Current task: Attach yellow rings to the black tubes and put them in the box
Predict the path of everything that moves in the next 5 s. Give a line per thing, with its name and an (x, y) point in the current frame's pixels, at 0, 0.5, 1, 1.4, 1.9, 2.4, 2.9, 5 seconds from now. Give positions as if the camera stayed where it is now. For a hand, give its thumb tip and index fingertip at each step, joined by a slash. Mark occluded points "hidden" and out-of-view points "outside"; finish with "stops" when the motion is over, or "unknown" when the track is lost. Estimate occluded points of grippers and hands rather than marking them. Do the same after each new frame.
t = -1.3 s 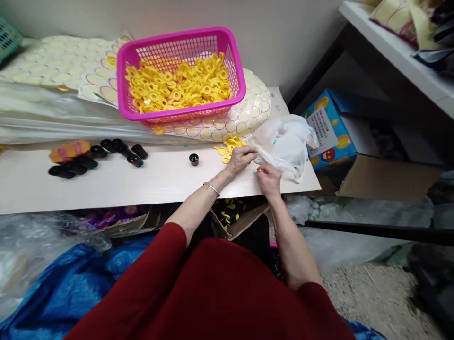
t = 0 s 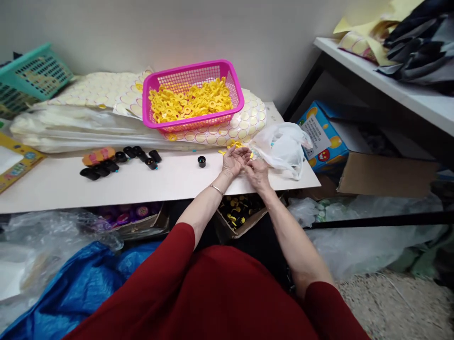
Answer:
black tube: (201, 161) (201, 161) (211, 172) (216, 176) (218, 176) (218, 175) (218, 176) hidden
left hand: (235, 144)/(245, 150) (213, 174)/(211, 171) (219, 178)/(216, 172) (218, 180)/(221, 175) (223, 182)/(222, 174) stops
right hand: (244, 165)/(246, 168) (246, 187)/(248, 195) (226, 175)/(226, 178) (216, 174)/(214, 177) (254, 180)/(253, 179) (255, 176)/(253, 178) (263, 180)/(261, 181) (266, 181)/(261, 180)

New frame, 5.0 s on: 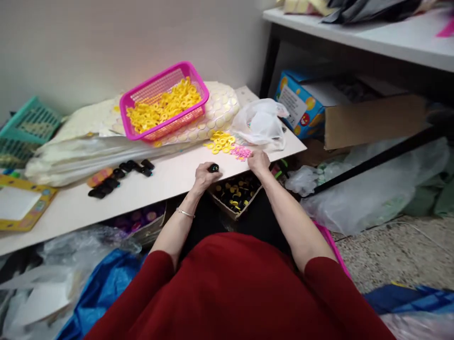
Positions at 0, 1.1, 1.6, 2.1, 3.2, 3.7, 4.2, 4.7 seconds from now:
black tube: hidden (229, 168) (230, 168) (231, 170) (212, 160) (222, 164) (222, 164) (217, 164)
right hand: (252, 159)/(249, 159) (258, 158)/(258, 161) (231, 163)/(230, 165) (231, 165)/(229, 169) (250, 158)/(249, 159) (234, 142)/(233, 141) unknown

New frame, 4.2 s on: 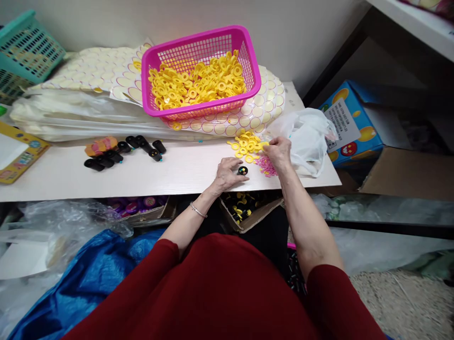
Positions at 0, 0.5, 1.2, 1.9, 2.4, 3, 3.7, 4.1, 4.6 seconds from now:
left hand: (246, 177)/(243, 163) (245, 169)/(243, 171) (241, 167)/(242, 172) (244, 165)/(245, 173) (244, 166)/(244, 169) (248, 160)/(244, 170) (246, 168)/(245, 170) (251, 177)/(250, 170) (251, 175)/(247, 165)

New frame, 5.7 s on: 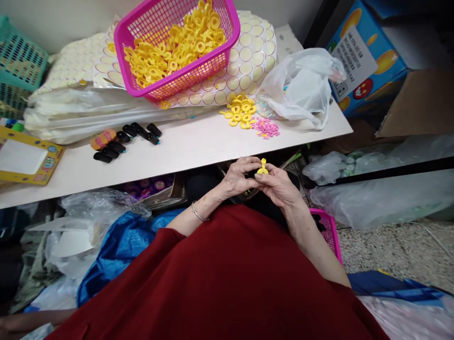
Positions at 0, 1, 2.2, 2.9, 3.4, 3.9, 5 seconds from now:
black tube: (260, 174) (258, 184) (257, 183) hidden hidden hidden hidden
black tube: (152, 138) (152, 138) (152, 138) (191, 138) (221, 138) (243, 142) (249, 143)
yellow ring with tab: (262, 170) (260, 183) (257, 182) hidden hidden hidden hidden
left hand: (264, 185)/(265, 169) (266, 199)/(270, 184) (259, 196)/(260, 176) (158, 137)/(157, 135) (223, 141)/(221, 124) (249, 148)/(247, 138) (254, 150)/(250, 144)
right hand: (255, 176)/(258, 168) (262, 179)/(254, 172) (248, 182)/(249, 174) (256, 169)/(256, 167) (279, 133)/(275, 134) (283, 135)/(279, 138) (272, 131)/(270, 134)

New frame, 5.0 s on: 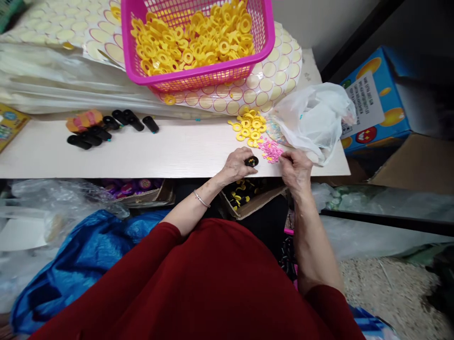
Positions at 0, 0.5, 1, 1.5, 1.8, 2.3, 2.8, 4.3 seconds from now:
left hand: (255, 170)/(253, 163) (254, 166)/(254, 165) (254, 167)/(256, 162) (254, 170)/(253, 163) (254, 172)/(257, 158) (253, 167)/(254, 163) (256, 161)/(250, 171) (255, 155)/(254, 156)
right hand: (278, 157)/(275, 158) (255, 159)/(250, 162) (253, 154)/(251, 156) (258, 133)/(257, 137) (245, 142)/(250, 140) (254, 170)/(255, 174) (251, 173)/(250, 166) (252, 152)/(255, 159)

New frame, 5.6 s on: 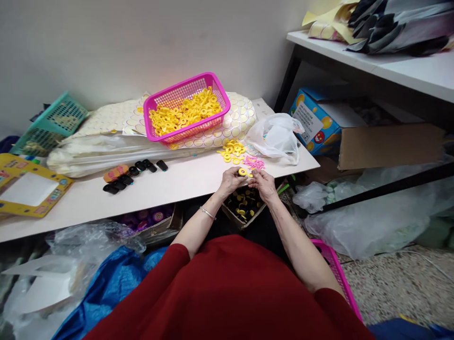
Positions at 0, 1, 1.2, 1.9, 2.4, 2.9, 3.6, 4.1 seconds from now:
black tube: (242, 175) (245, 172) (245, 171) (245, 174) (266, 198) (268, 204) (244, 199) hidden
yellow ring with tab: (243, 172) (247, 171) (248, 170) (246, 171) (267, 197) (270, 202) (249, 198) (249, 196)
left hand: (248, 177)/(245, 173) (245, 166)/(246, 170) (245, 165)/(246, 168) (254, 175)/(249, 173) (272, 200)/(268, 201) (276, 208)/(276, 209) (251, 204)/(254, 195) (247, 204)/(248, 197)
right hand: (252, 167)/(250, 170) (240, 172)/(237, 170) (243, 174)/(242, 166) (251, 172)/(251, 173) (265, 204)/(261, 186) (266, 207)/(265, 191) (246, 198)/(242, 189) (240, 198)/(241, 193)

